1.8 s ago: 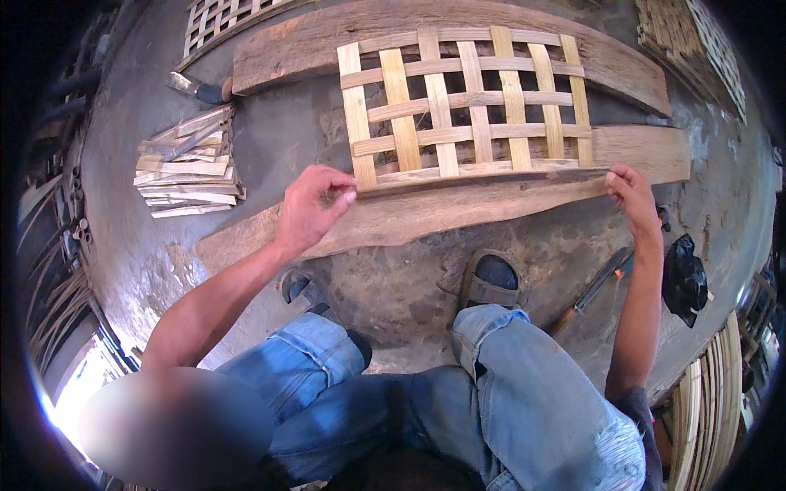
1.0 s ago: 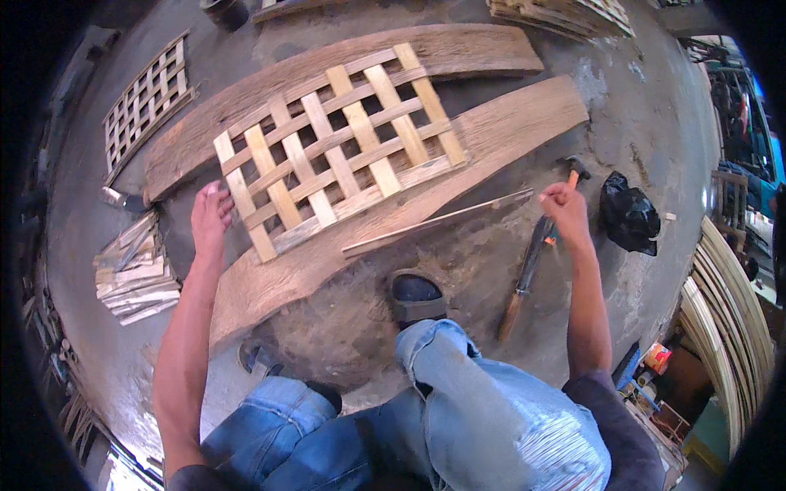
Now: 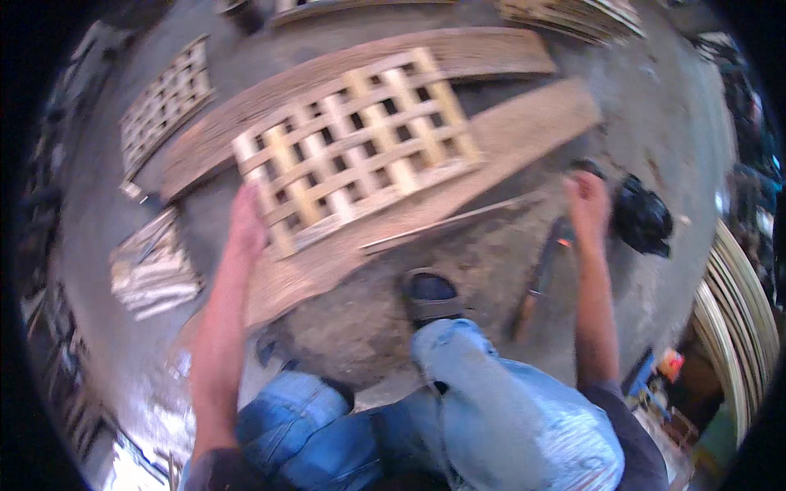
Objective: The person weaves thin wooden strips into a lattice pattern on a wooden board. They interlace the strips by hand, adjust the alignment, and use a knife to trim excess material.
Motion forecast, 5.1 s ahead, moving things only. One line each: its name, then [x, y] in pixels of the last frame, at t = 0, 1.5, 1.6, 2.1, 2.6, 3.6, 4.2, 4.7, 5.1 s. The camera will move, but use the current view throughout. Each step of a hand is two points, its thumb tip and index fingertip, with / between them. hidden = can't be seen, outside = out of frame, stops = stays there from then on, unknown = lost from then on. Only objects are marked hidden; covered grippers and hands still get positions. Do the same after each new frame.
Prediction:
woven bamboo lattice panel: [356, 147] [246, 35] [246, 36] [297, 101] [313, 127] [131, 80] [132, 70] stops
long knife with wooden handle: [538, 280] [493, 276] [452, 205] [417, 134] [426, 192] [402, 230] [416, 234] [430, 214] [416, 229]
left hand: [256, 182]/[271, 175] [219, 133]/[219, 114] [225, 138]/[222, 118] [285, 181]/[268, 164] [320, 196]/[309, 180] [215, 178]/[186, 158] [219, 184]/[186, 158] [211, 190]/[186, 157] [203, 192]/[184, 156]
right hand: [565, 189]/[570, 183] [478, 278]/[481, 265] [423, 223]/[432, 206] [369, 172]/[384, 167] [420, 227]/[420, 212] [416, 255]/[388, 281] [429, 255]/[403, 291] [431, 248]/[396, 289] [419, 267]/[385, 306]

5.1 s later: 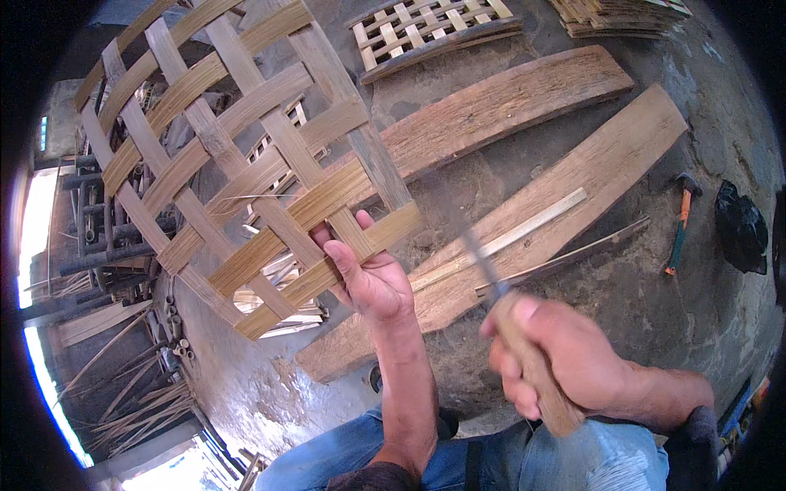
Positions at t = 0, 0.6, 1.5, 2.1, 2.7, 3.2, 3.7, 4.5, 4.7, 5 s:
woven bamboo lattice panel: [238, 160] [253, 154] [428, 181] [443, 196] [454, 197] [456, 194] stops
pale bamboo strip: [486, 250] [486, 250] [486, 250] [472, 266] [491, 252] stops
long knife with wooden handle: [499, 288] [533, 267] [639, 329] [623, 343] stops
left hand: [323, 251]/[302, 219] [320, 244]/[311, 215] [368, 231]/[375, 216] [383, 239]/[389, 223] [384, 231]/[396, 224] [389, 238]/[385, 228] stops
right hand: [510, 315]/[482, 348] [562, 281]/[527, 311] [624, 339]/[634, 331] [572, 225]/[562, 210] [584, 174]/[581, 169] [584, 179]/[583, 171] [584, 180]/[583, 173] [577, 187]/[578, 181] stops

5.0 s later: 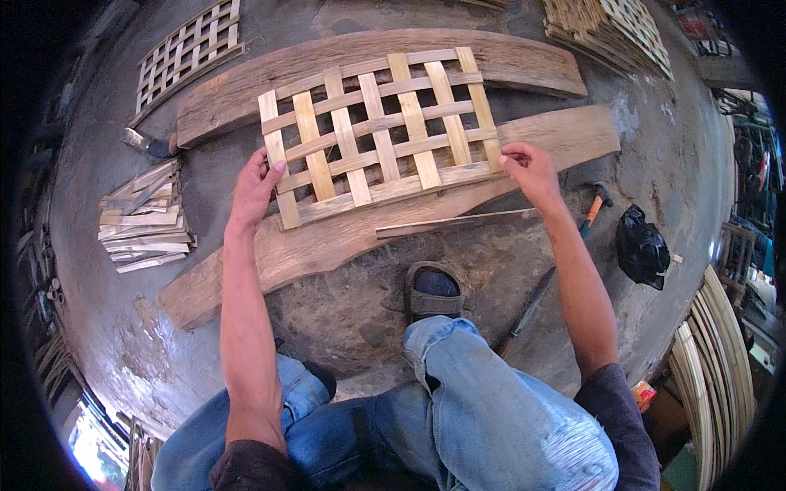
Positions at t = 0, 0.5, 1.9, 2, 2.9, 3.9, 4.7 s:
dark bamboo strip: [465, 221] [463, 224] [385, 198] [384, 199] [397, 191] stops
left hand: [284, 162]/[281, 148] [272, 159]/[274, 152] [292, 237]/[287, 214] [287, 238]/[282, 218] [274, 238]/[275, 216] stops
right hand: [504, 161]/[506, 154] [525, 227]/[523, 210] [468, 188]/[457, 169] [471, 186]/[466, 162] [515, 162]/[513, 159] [518, 174]/[520, 167] [518, 166]/[520, 161]

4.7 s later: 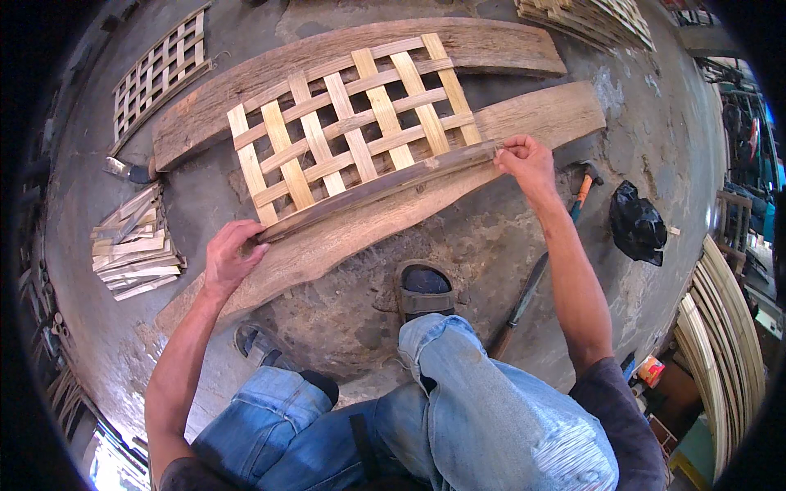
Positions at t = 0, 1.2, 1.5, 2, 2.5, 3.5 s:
right hand: [500, 152]/[502, 146] [502, 146]/[501, 144] [504, 145]/[503, 144] [504, 149]/[504, 147] [497, 151]/[498, 150] outside

